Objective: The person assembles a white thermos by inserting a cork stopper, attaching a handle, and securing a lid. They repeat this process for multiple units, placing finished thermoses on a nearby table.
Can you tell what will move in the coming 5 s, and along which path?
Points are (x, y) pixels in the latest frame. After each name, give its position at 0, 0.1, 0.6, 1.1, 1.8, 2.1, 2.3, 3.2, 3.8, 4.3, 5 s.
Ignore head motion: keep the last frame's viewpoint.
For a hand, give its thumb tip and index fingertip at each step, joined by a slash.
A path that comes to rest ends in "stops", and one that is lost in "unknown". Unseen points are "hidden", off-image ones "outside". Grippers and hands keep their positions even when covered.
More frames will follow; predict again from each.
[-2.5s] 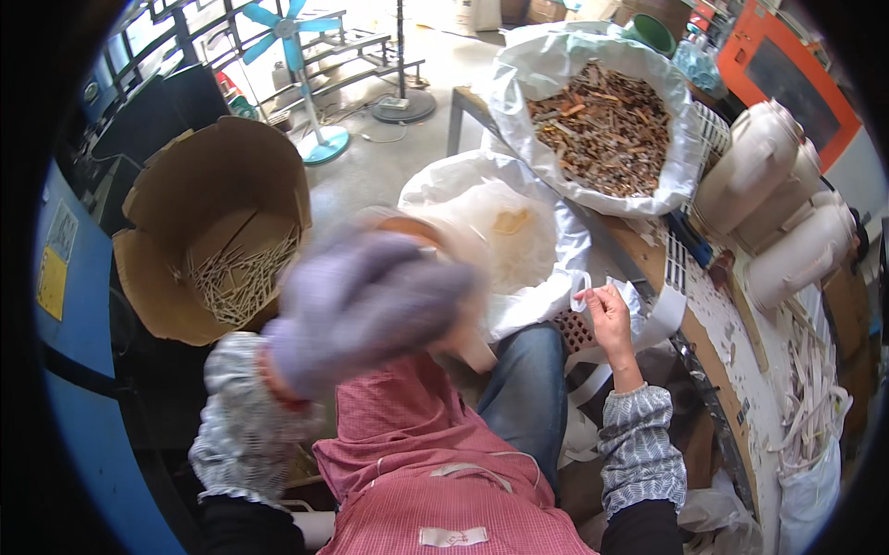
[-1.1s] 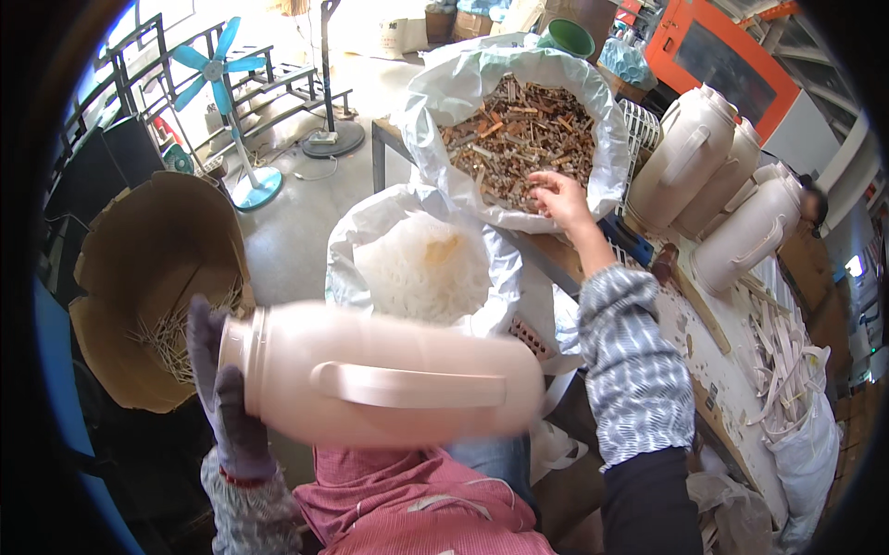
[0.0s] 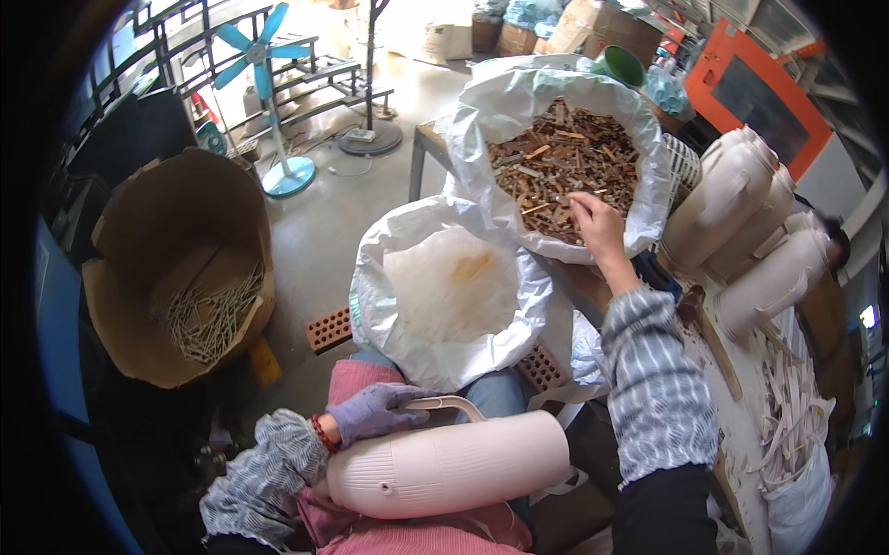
pale pink thermos shell: (447, 465) (434, 487) (430, 494) (426, 496) (423, 496) (426, 493) (426, 492) (436, 473) (404, 465) (413, 462) (604, 393)
copper handle trim strip: (572, 198) (525, 244) (422, 407) (442, 417) (433, 434) (434, 432) (424, 433) hidden hidden hidden (642, 334)
copper handle trim strip: hidden hidden hidden hidden hidden hidden hidden (443, 352) (421, 490) (410, 501) hidden
left hand: (428, 422)/(435, 397) (427, 431)/(438, 404) (415, 418)/(421, 397) (429, 420)/(438, 414) (416, 447)/(422, 429) (413, 445)/(421, 426) (411, 442)/(416, 426) (412, 389)/(412, 341) (395, 524)/(387, 477) (383, 520)/(397, 491) (532, 306)/(538, 300)
right hand: (569, 208)/(567, 203) (541, 254)/(537, 248) (438, 417)/(433, 396) (442, 423)/(436, 413) (446, 440)/(436, 423) (446, 441)/(435, 423) (443, 438)/(439, 425) (461, 349)/(452, 345) (434, 500)/(424, 486) (416, 517)/(410, 494) (697, 328)/(714, 309)

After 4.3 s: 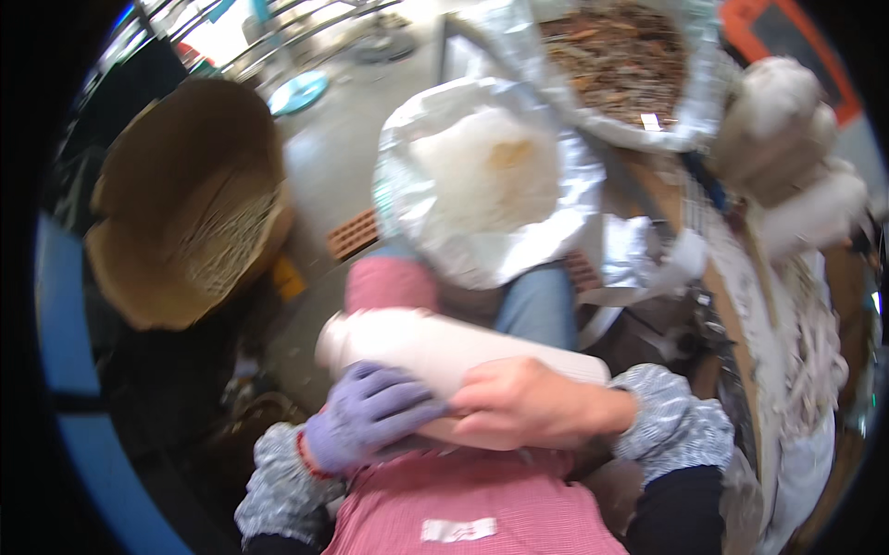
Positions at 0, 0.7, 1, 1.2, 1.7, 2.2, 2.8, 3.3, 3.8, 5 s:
pale pink thermos shell: (458, 364) (648, 289) (629, 283) (628, 280) (467, 306) (516, 324) (457, 250) (463, 251) (423, 270) (536, 344)
wooden-handled mallet: (726, 261) (754, 264) (751, 243) (715, 243) (749, 270) stops
copper handle trim strip: hidden (694, 227) (672, 219) (672, 219) (546, 279) (593, 301) (384, 172) (379, 166) hidden hidden
round threaded base cap: hidden hidden hidden hidden hidden hidden (634, 211) (639, 230) (588, 269) hidden
left hand: (424, 438)/(441, 401) (582, 183)/(587, 179) (572, 162)/(573, 162) (577, 161)/(575, 158) (508, 166)/(504, 179) (548, 169)/(537, 184) (285, 271)/(308, 266) (286, 264)/(308, 259) (248, 299)/(243, 264) (519, 392)/(540, 395)
right hand: (464, 431)/(456, 403) (740, 236)/(757, 220) (731, 211)/(735, 203) (700, 227)/(714, 212) (756, 442)/(763, 441) (681, 542)/(693, 537) (620, 256)/(647, 213) (617, 280)/(639, 237) (565, 258)/(549, 255) (764, 381)/(764, 380)

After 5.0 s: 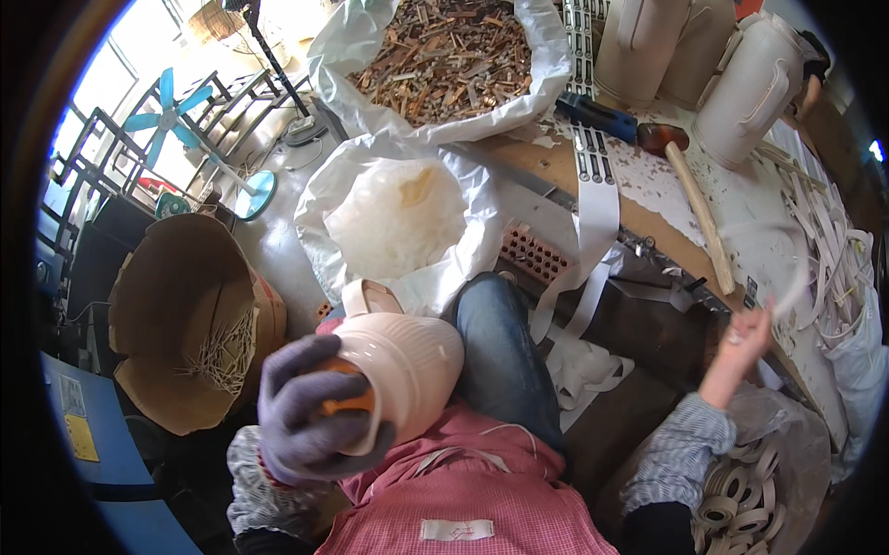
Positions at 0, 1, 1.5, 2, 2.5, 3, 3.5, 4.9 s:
pale pink thermos shell: (393, 375) (380, 444) (425, 442) (326, 411) (785, 160) (714, 61) stops
pale pink U-shaped carry handle: (792, 271) (323, 279) (347, 291) (145, 451) (773, 100) hidden hidden hidden
left hand: (381, 419)/(361, 421) (313, 398)/(313, 366) (353, 400)/(365, 384) (217, 374)/(233, 365) (346, 399)/(348, 336) (346, 380)/(323, 305) (305, 412)/(289, 387) outside
right hand: (764, 306)/(765, 303) (417, 373)/(403, 353) (442, 363)/(428, 350) (342, 328)/(322, 288) (835, 189)/(856, 183) (656, 133)/(651, 116) (587, 158)/(582, 147) (428, 195)/(421, 188)

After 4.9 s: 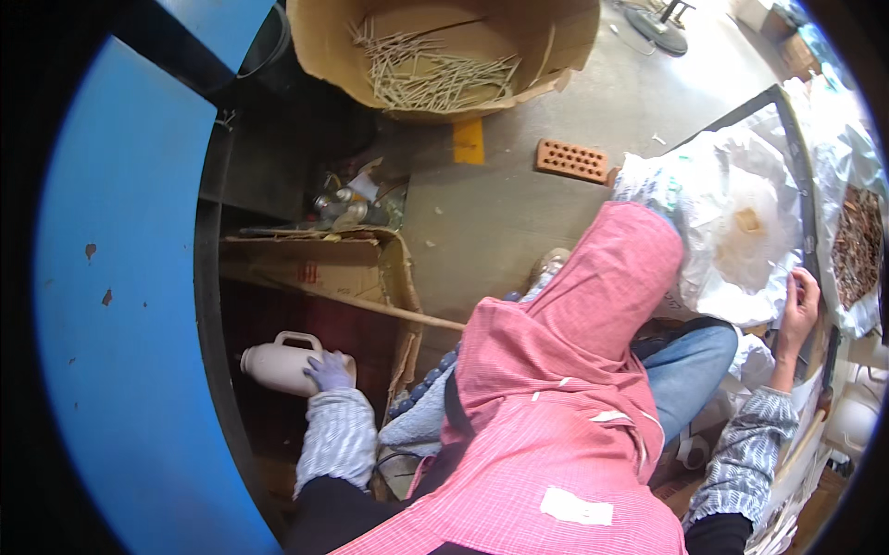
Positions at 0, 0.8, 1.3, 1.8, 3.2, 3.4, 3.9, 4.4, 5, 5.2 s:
pale pink thermos shell: (296, 368) (710, 340) (734, 327) (729, 329) (716, 217) (722, 117) (839, 311) (812, 288) (818, 248) (799, 229)
translucent white gasket ring: hidden hidden hidden hidden (694, 236) (731, 250) (759, 322) hidden hidden hidden
left hand: (335, 366)/(331, 350) (749, 250)/(769, 199) (761, 264)/(778, 223) (741, 285)/(771, 250) (705, 104)/(664, 115) outside (819, 320)/(852, 326) (796, 302)/(826, 272) (800, 264)/(830, 225) (813, 241)/(810, 189)
right hand: (791, 283)/(794, 275) (705, 361)/(756, 315) (748, 331)/(750, 328) (743, 317)/(742, 317) (689, 234)/(698, 234) (719, 254)/(727, 246) (762, 329)/(762, 321) (671, 295)/(675, 290) (565, 314)/(562, 311) (574, 318)/(573, 315)

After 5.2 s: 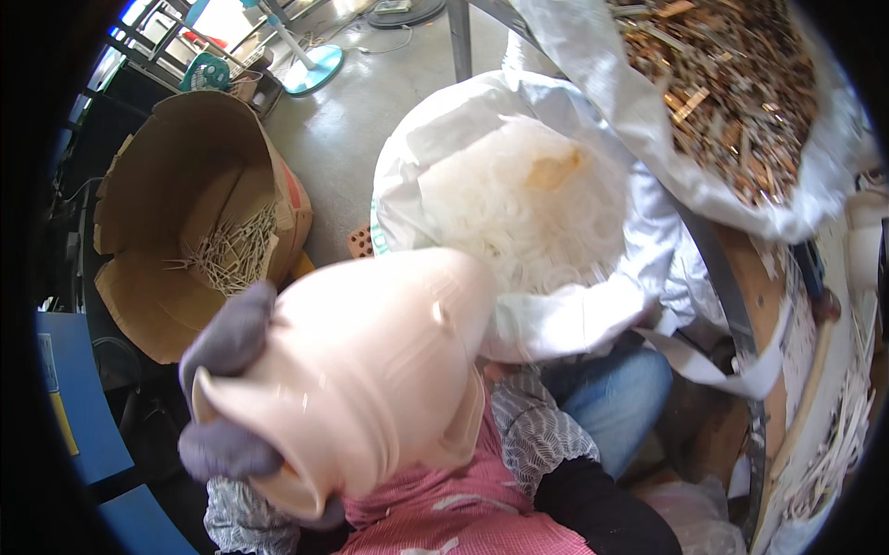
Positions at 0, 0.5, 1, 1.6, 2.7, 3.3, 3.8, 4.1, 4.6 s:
pale pink thermos shell: (358, 372) (365, 324) (387, 514) (465, 512) (464, 509) (490, 517) (486, 528) (480, 537) (475, 532)
translucent white gasket ring: hidden hidden (607, 354) (520, 508) hidden hidden hidden hidden hidden
copper handle trim strip: hidden hidden hidden hidden hidden hidden (497, 431) (471, 420) (467, 459)
left hand: (294, 480)/(235, 383) (244, 441)/(256, 344) (434, 504)/(310, 530) (491, 521)/(465, 505) (277, 463)/(275, 426) (440, 484)/(450, 440) (479, 458)/(478, 411) (464, 460)/(463, 452) (456, 468)/(461, 442)
right hand: (484, 366)/(484, 362) (488, 368)/(487, 363) (597, 381)/(593, 372) (574, 541)/(550, 546) (544, 510)/(555, 461) (722, 124)/(718, 109) (504, 425)/(499, 420) (475, 447)/(477, 435) (490, 465)/(484, 458)

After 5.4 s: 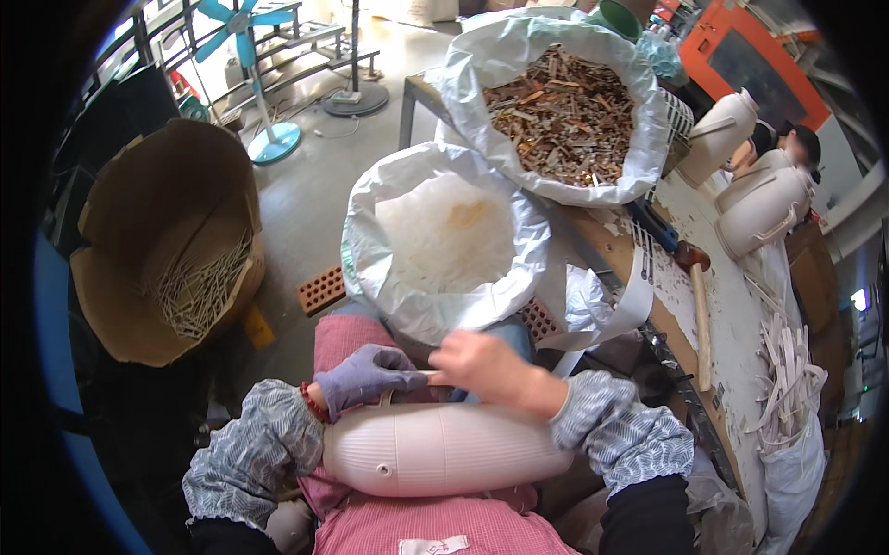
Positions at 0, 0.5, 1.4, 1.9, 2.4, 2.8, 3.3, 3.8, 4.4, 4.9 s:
pale pink thermos shell: (444, 448) (443, 413) (434, 422) (438, 426) (395, 422) (399, 430) (451, 432) (602, 338) (583, 330) (529, 306)
wooden-handled mallet: (700, 309) (700, 309) (700, 309) (700, 309) (700, 309) (700, 309) (700, 309) (690, 306) (647, 304) (656, 297)
copper handle trim strip: (431, 376) hidden hidden hidden hidden hidden hidden (645, 283) (604, 252) (558, 243)
copper handle trim strip: hidden hidden hidden (458, 284) (416, 439) (412, 468) hidden hidden hidden hidden
left hand: (423, 380)/(411, 384) (404, 441)/(414, 407) (401, 464)/(405, 438) (395, 394)/(390, 372) (390, 482)/(381, 430) (393, 493)/(383, 452) (410, 464)/(415, 421) (540, 250)/(547, 240) (518, 218)/(526, 208) (469, 192)/(482, 205)
right hand: (444, 362)/(449, 352) (573, 160)/(576, 156) (564, 165)/(566, 164) (478, 280)/(477, 279) (430, 453)/(423, 436) (429, 484)/(422, 468) (457, 469)/(454, 435) (681, 278)/(703, 270) (657, 270)/(660, 267) (672, 547)/outside

